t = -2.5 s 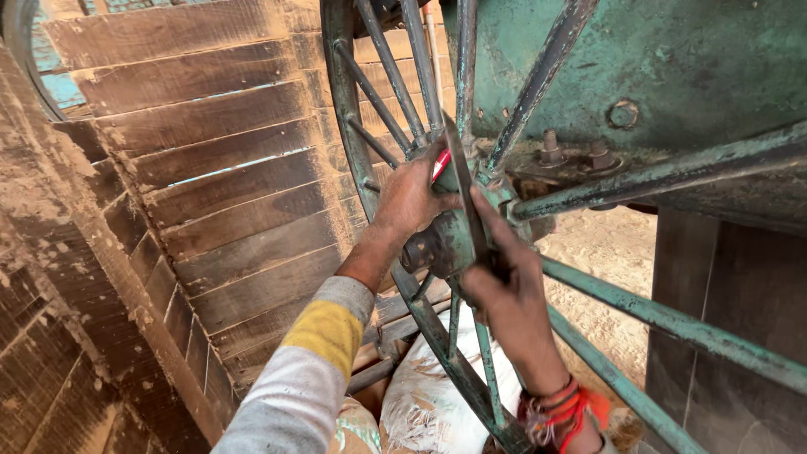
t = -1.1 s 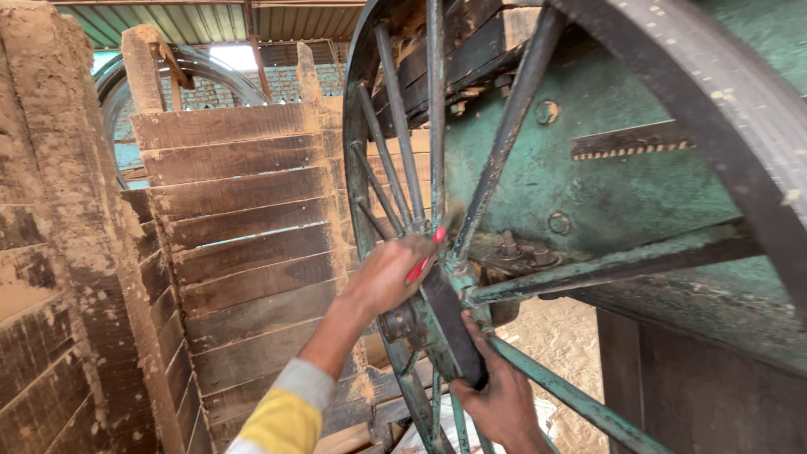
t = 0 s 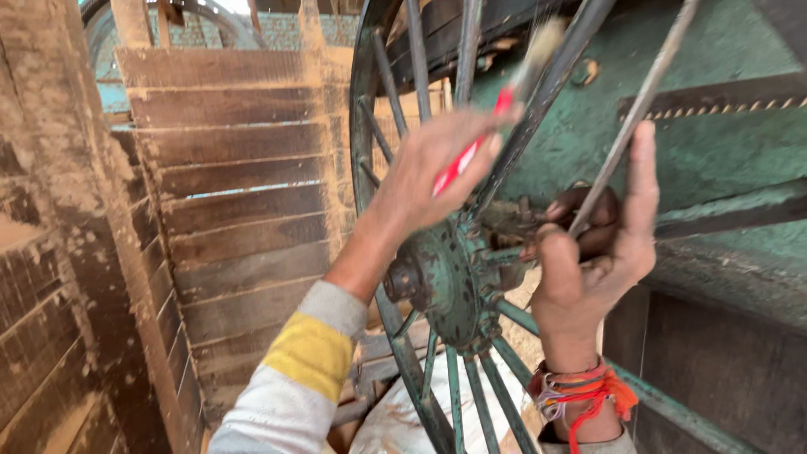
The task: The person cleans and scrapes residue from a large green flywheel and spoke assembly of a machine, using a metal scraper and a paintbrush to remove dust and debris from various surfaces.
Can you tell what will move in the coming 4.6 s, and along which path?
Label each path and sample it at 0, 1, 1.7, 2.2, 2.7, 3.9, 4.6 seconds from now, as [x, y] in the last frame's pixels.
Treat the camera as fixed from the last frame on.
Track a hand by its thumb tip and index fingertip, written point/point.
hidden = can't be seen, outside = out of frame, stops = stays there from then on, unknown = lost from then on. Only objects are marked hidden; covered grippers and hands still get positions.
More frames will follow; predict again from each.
red-handled paintbrush: [498, 113] [414, 255] [456, 291] [542, 284] [483, 271] [458, 292] [437, 302]
flat metal scraper blade: [630, 126] [535, 232] [447, 290] [403, 329] [412, 288] [420, 283] [418, 377]
left hand: [491, 142]/[512, 112] [423, 226]/[415, 247] [404, 231]/[455, 230] [395, 279]/[382, 242] [409, 241]/[396, 236] [393, 235]/[420, 230] [407, 295]/[431, 301]
right hand: [561, 228]/[643, 143] [534, 288]/[554, 210] [460, 337]/[471, 281] [524, 294]/[533, 280] [475, 272]/[468, 262] [432, 293]/[440, 284] [429, 306]/[437, 306]

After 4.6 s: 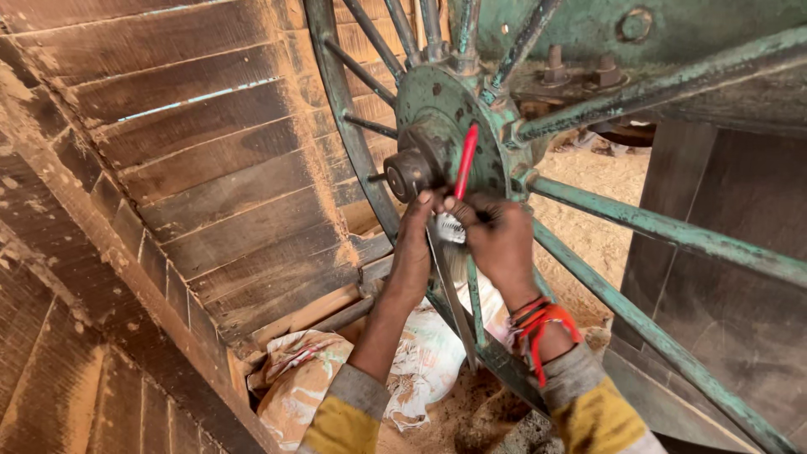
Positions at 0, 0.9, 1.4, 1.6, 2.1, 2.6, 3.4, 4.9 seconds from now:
red-handled paintbrush: [458, 198] [430, 247] [455, 277] [457, 306] [483, 309] [452, 279] [455, 297] [505, 333]
flat metal scraper blade: [449, 284] [441, 329] [469, 348] [517, 329] [566, 307] [545, 290] [541, 296] [553, 310]
left hand: [423, 196]/[448, 199] [441, 297]/[434, 284] [466, 317]/[464, 312] [449, 316]/[460, 318] [483, 318]/[479, 318] [442, 289]/[430, 281] [443, 281]/[448, 275] [532, 256]/[523, 260]
right hand: [450, 204]/[457, 203] [533, 314]/[526, 305] [472, 418]/[478, 347] [522, 391]/[529, 340] [562, 343]/[580, 330] [536, 326]/[562, 288] [539, 314]/[554, 269] [551, 303]/[556, 280]

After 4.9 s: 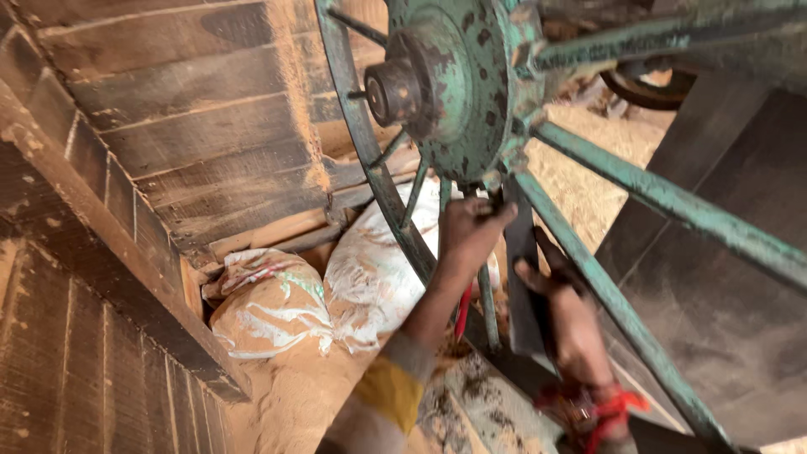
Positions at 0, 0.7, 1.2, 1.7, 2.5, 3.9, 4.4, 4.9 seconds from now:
red-handled paintbrush: [468, 288] [470, 281] [473, 286] [461, 298] [474, 283] [368, 260] [412, 202] [417, 196]
flat metal scraper blade: [523, 271] [522, 269] [525, 281] [535, 299] [540, 261] [472, 188] [461, 110] [451, 91]
left hand: [513, 210]/[502, 214] [509, 199]/[499, 197] [512, 204]/[502, 204] [508, 219]/[498, 238] [514, 192]/[505, 210] [418, 169]/[423, 171] [420, 63]/[439, 77] [431, 48]/[448, 81]
right hand: [523, 264]/[533, 240] [517, 263]/[530, 234] [522, 266]/[526, 239] [528, 286]/[543, 243] [540, 270]/[560, 214] [560, 181]/[548, 185] [547, 200]/[533, 162] [539, 177]/[535, 160]

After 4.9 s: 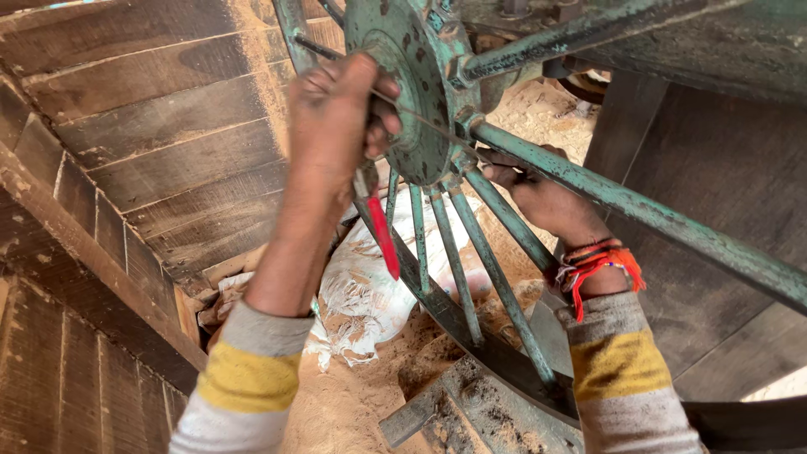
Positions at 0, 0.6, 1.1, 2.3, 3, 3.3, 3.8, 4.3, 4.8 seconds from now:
red-handled paintbrush: [371, 199] [370, 200] [378, 209] [321, 279] [354, 258] [338, 282] [293, 263] [309, 256] [292, 263]
flat metal scraper blade: [397, 103] [407, 132] [423, 150] [395, 197] [411, 177] [425, 195] [370, 168] [383, 163] [372, 164]
left hand: [369, 69]/[387, 97] [369, 77]/[384, 112] [378, 84]/[396, 123] [335, 196]/[337, 187] [348, 175]/[337, 176] [369, 198]/[361, 195] [301, 173]/[312, 179] [308, 167]/[319, 169] [301, 172]/[317, 178]
right hand: [489, 174]/[486, 159] [502, 185]/[489, 164] [483, 182]/[485, 171] [494, 165]/[491, 154] [517, 156]/[517, 143] [525, 175]/[524, 165] [499, 141]/[489, 126] [509, 120]/[520, 84] [512, 151]/[518, 139]

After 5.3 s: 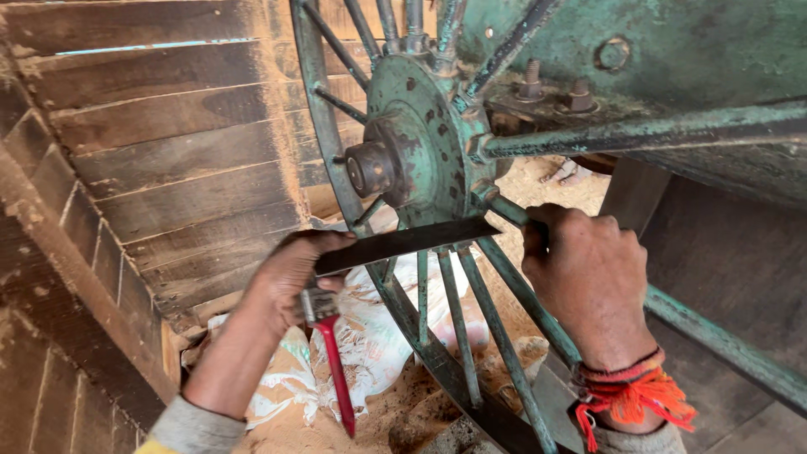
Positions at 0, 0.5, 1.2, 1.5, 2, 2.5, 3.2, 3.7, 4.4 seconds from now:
red-handled paintbrush: [324, 323] [297, 269] [286, 266] [277, 277] [299, 269] [320, 262] hidden hidden [362, 263]
flat metal scraper blade: [406, 243] [391, 227] [423, 228] [426, 227] [407, 240] [395, 204] [423, 200] [433, 204] [409, 189]
left hand: [347, 239]/[354, 244] [332, 245]/[331, 255] [368, 279]/[386, 243] [373, 275]/[394, 241] [367, 278]/[388, 245] [353, 251]/[362, 225] [384, 253]/[391, 228] [407, 260]/[403, 234] [389, 238]/[388, 212]

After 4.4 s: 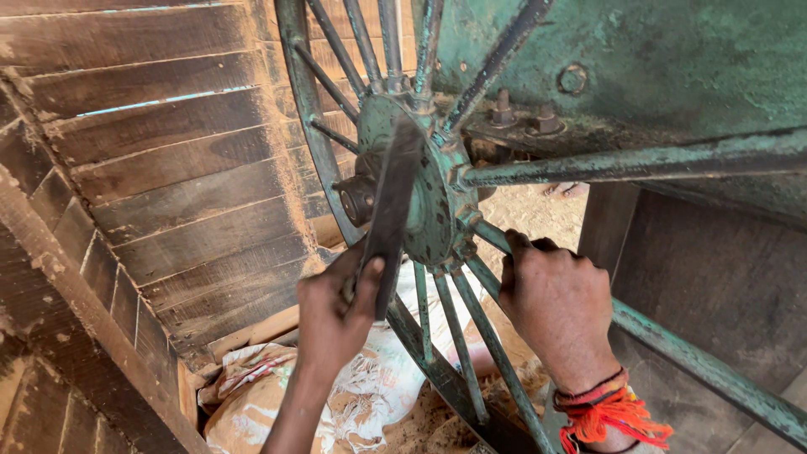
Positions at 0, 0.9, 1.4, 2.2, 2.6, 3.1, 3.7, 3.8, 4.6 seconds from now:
red-handled paintbrush: [349, 290] [376, 296] hidden hidden hidden [428, 302] [422, 266] [421, 264] [399, 204]
flat metal scraper blade: [391, 217] [416, 222] [458, 221] [462, 229] [463, 241] [460, 285] [489, 351] [478, 333] [504, 320]
left hand: [373, 265]/[372, 240] [405, 266]/[411, 243] [448, 290]/[452, 267] [461, 294]/[458, 265] [432, 266]/[447, 275] [377, 217]/[385, 210] [439, 314]/[456, 278] [427, 308]/[449, 281] [418, 217]/[408, 196]
right hand: [509, 264]/[515, 252] [484, 255]/[502, 226] [432, 258]/[476, 189] [440, 258]/[474, 193] [448, 261]/[487, 209] [447, 292]/[451, 286] [453, 298]/[451, 292] [447, 310]/[443, 310] [481, 336]/[500, 299]

